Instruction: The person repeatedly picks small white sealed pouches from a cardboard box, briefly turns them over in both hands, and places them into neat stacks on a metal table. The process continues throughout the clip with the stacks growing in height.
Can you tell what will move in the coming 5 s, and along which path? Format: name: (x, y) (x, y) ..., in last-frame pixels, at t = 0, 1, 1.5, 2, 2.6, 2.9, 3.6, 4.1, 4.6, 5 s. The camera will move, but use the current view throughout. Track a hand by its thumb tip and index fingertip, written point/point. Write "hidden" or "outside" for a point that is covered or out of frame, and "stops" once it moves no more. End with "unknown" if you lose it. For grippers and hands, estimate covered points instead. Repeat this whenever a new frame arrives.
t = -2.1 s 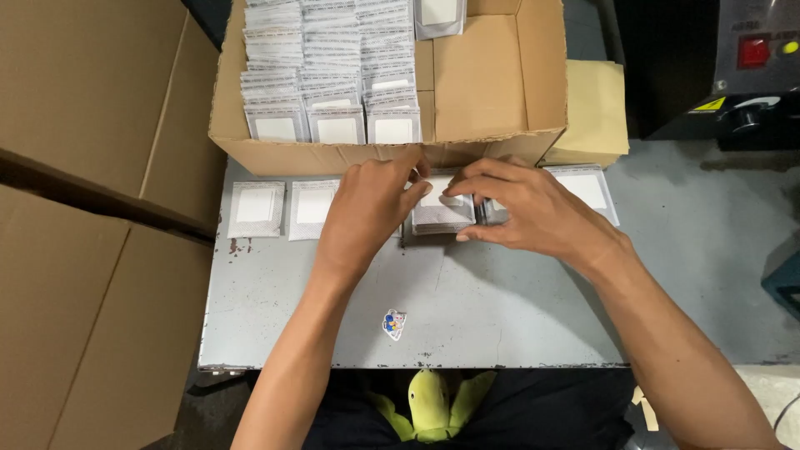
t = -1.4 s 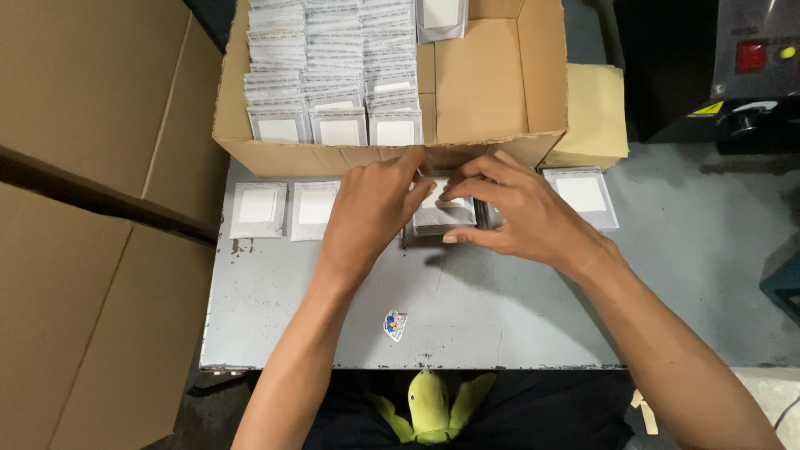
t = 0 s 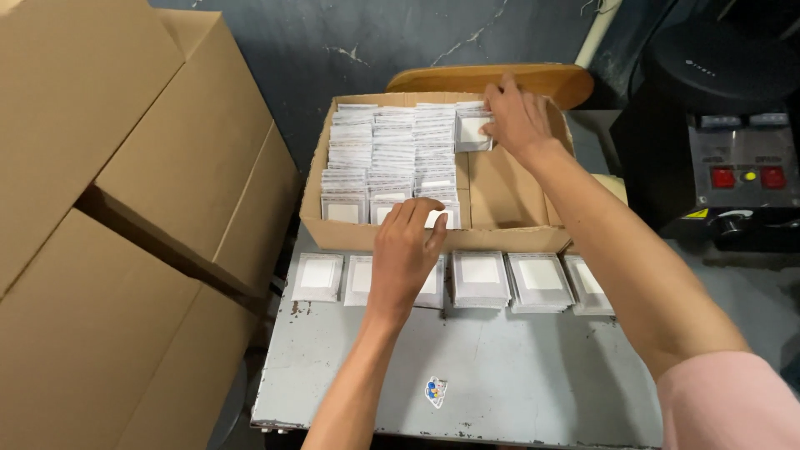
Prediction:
white sealed pouch: (472, 132) (489, 223) (515, 257) (521, 268) (506, 233) (520, 226) (496, 218) (499, 215) (510, 235) (509, 228)
left hand: (442, 216)/(441, 211) (477, 226)/(470, 222) (505, 244)/(490, 257) (515, 245)/(508, 256) (502, 239)/(481, 208) (512, 260)/(492, 211) (493, 237)/(479, 217) (502, 250)/(484, 221) (491, 230)/(494, 248) (496, 236)/(491, 237)
right hand: (485, 128)/(492, 110) (517, 216)/(529, 178) (518, 254)/(526, 215) (520, 251)/(521, 248) (510, 250)/(513, 249) (512, 246)/(524, 223) (519, 242)/(520, 215) (537, 225)/(543, 205) (540, 222)/(532, 236) (539, 229)/(524, 238)

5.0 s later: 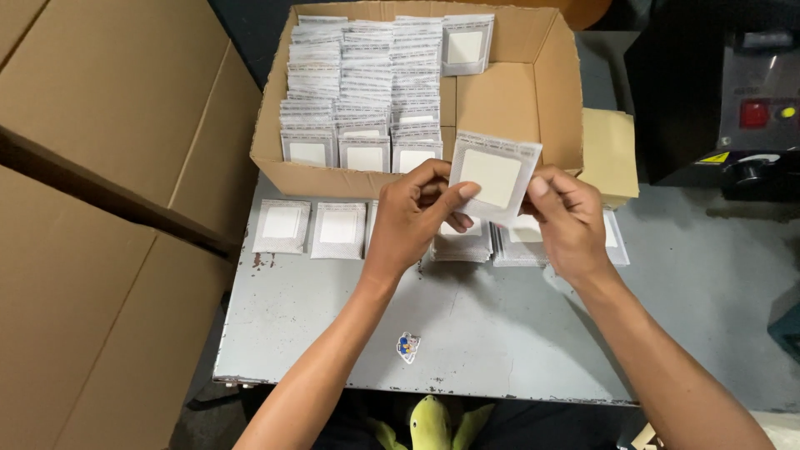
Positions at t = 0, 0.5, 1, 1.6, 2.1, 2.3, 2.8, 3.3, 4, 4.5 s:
white sealed pouch: (490, 177) (516, 197) (491, 178) (506, 171) (479, 176) (490, 201) (485, 170) (492, 202) (492, 190) (490, 199)
left hand: (474, 188)/(469, 188) (489, 199)/(480, 184) (471, 184)/(458, 194) (488, 209)/(477, 185) (467, 182)/(455, 166) (484, 204)/(471, 185) (490, 208)/(469, 179) (497, 218)/(485, 186) (489, 202)/(472, 180) (491, 205)/(476, 181)
right hand: (528, 180)/(508, 189) (515, 214)/(514, 193) (495, 208)/(509, 194) (500, 197)/(514, 170) (497, 201)/(502, 169) (517, 193)/(517, 187) (500, 197)/(515, 161) (522, 179)/(535, 147) (522, 176)/(553, 137) (516, 184)/(550, 134)

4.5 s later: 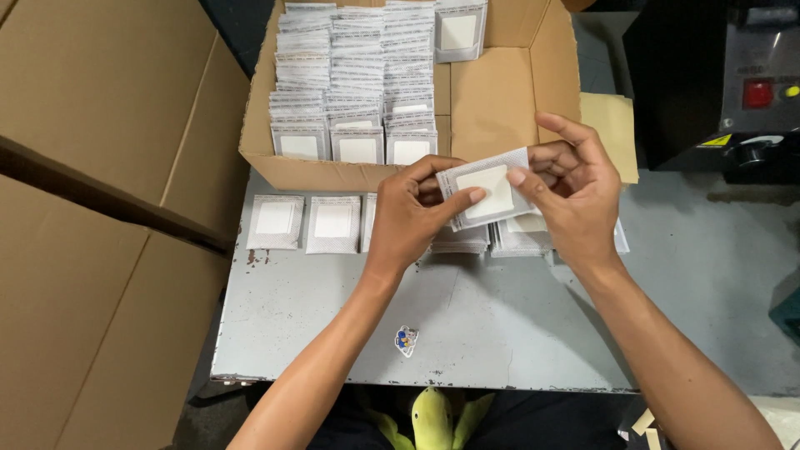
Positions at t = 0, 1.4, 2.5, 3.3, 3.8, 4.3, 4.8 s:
white sealed pouch: (485, 189) (481, 185) (484, 155) (499, 157) (534, 199) (526, 217) (524, 220)
left hand: (486, 195)/(470, 170) (476, 189)/(442, 136) (490, 208)/(426, 105) (489, 209)/(437, 112) (470, 190)/(467, 163) (471, 220)/(476, 208) (480, 222)/(472, 218)
right hand: (512, 173)/(546, 119) (512, 176)/(529, 131) (511, 168)/(512, 150) (518, 190)/(528, 157) (558, 207)/(558, 188) (547, 225)/(549, 211) (529, 262)/(523, 230)

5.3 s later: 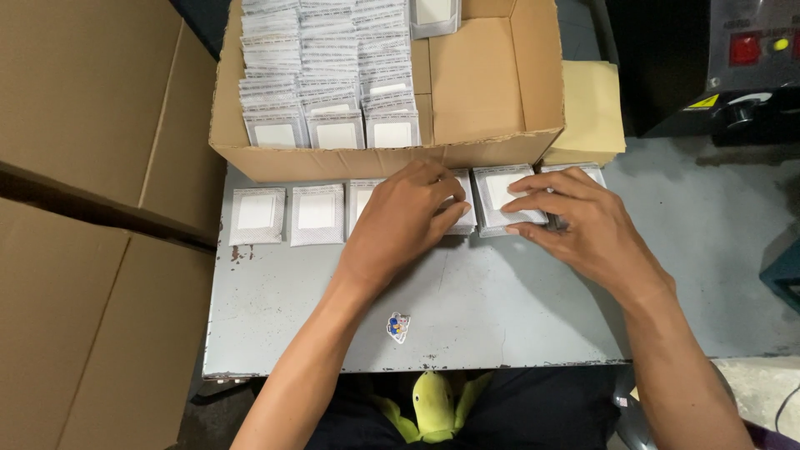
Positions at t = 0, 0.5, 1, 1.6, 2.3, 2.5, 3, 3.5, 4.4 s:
white sealed pouch: (434, 13) (434, 13) (434, 13) (434, 13) (427, 6) (426, 9) (433, 8) (446, 159) (488, 189)
left hand: (463, 204)/(456, 203) (461, 192)/(451, 191) (441, 163)/(437, 162) (391, 135)/(388, 113) (380, 137)/(377, 115) (380, 138)/(375, 120) (379, 140)/(372, 120) (438, 155)/(431, 158) (461, 164)/(467, 186)
right hand: (511, 233)/(505, 211) (515, 230)/(511, 212) (519, 232)/(515, 213) (508, 116)/(507, 97) outside outside outside (475, 136)/(478, 87) (481, 163)/(482, 164)

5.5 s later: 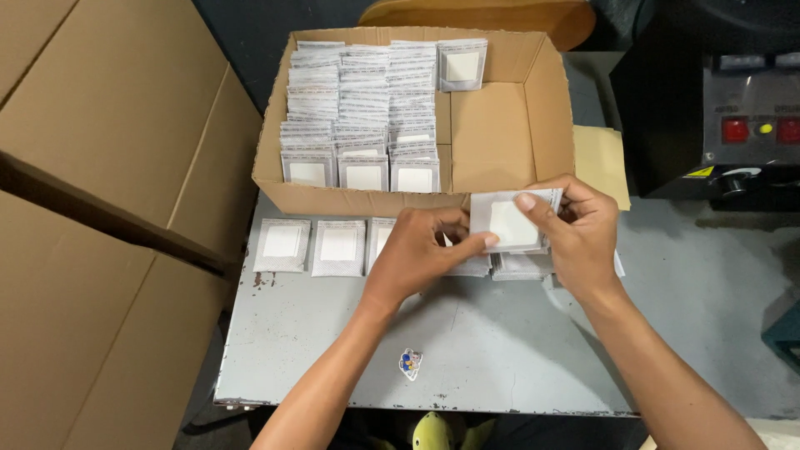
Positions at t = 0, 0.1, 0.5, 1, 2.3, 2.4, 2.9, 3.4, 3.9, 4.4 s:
white sealed pouch: (514, 221) (503, 219) (490, 221) (495, 230) (469, 193) (469, 198) (482, 197) (487, 193) (489, 200) (496, 210)
left hand: (492, 241)/(477, 249) (484, 220)/(475, 221) (471, 208)/(462, 234) (476, 210)/(466, 217) (469, 207)/(433, 149) (472, 211)/(439, 150) (476, 217)/(440, 156) (480, 225)/(454, 169) (485, 234)/(469, 197) (487, 237)/(477, 214)
right hand: (516, 197)/(522, 197) (503, 210)/(519, 177) (492, 228)/(505, 170) (484, 246)/(492, 192) (498, 233)/(490, 195) (501, 230)/(494, 193) (500, 227)/(491, 206) (496, 217)/(494, 196) (498, 217)/(492, 195) (503, 213)/(512, 188)

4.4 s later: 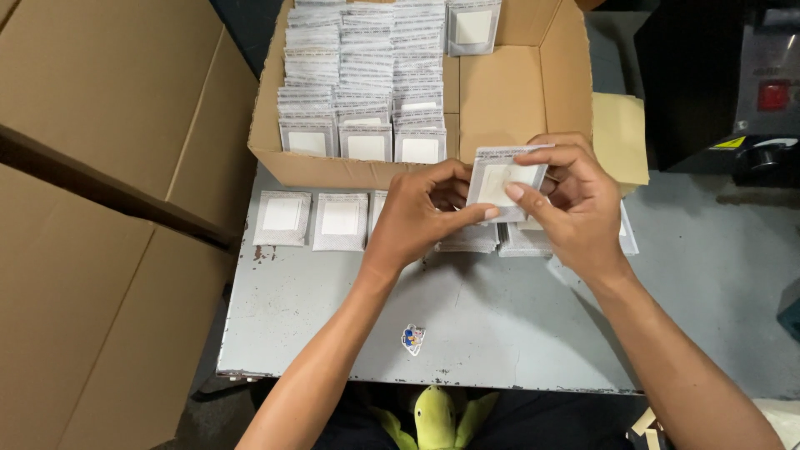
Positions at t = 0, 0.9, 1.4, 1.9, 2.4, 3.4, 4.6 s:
white sealed pouch: (506, 183) (636, 162) (612, 223) (607, 224) (612, 230) stops
white sealed pouch: (472, 27) (472, 27) (472, 27) (472, 27) (472, 27) (472, 26) (540, 140)
left hand: (496, 211)/(486, 187) (500, 219)/(493, 198) (517, 237)/(511, 214) (518, 241)/(514, 215) (503, 205)/(499, 196) (410, 137)/(409, 117) (537, 105)/(525, 108)
right hand: (513, 187)/(524, 159) (648, 157)/(664, 137) (625, 214)/(624, 196) (619, 215)/(627, 205) (628, 215)/(633, 204) (502, 18)/outside (558, 114)/(566, 123)

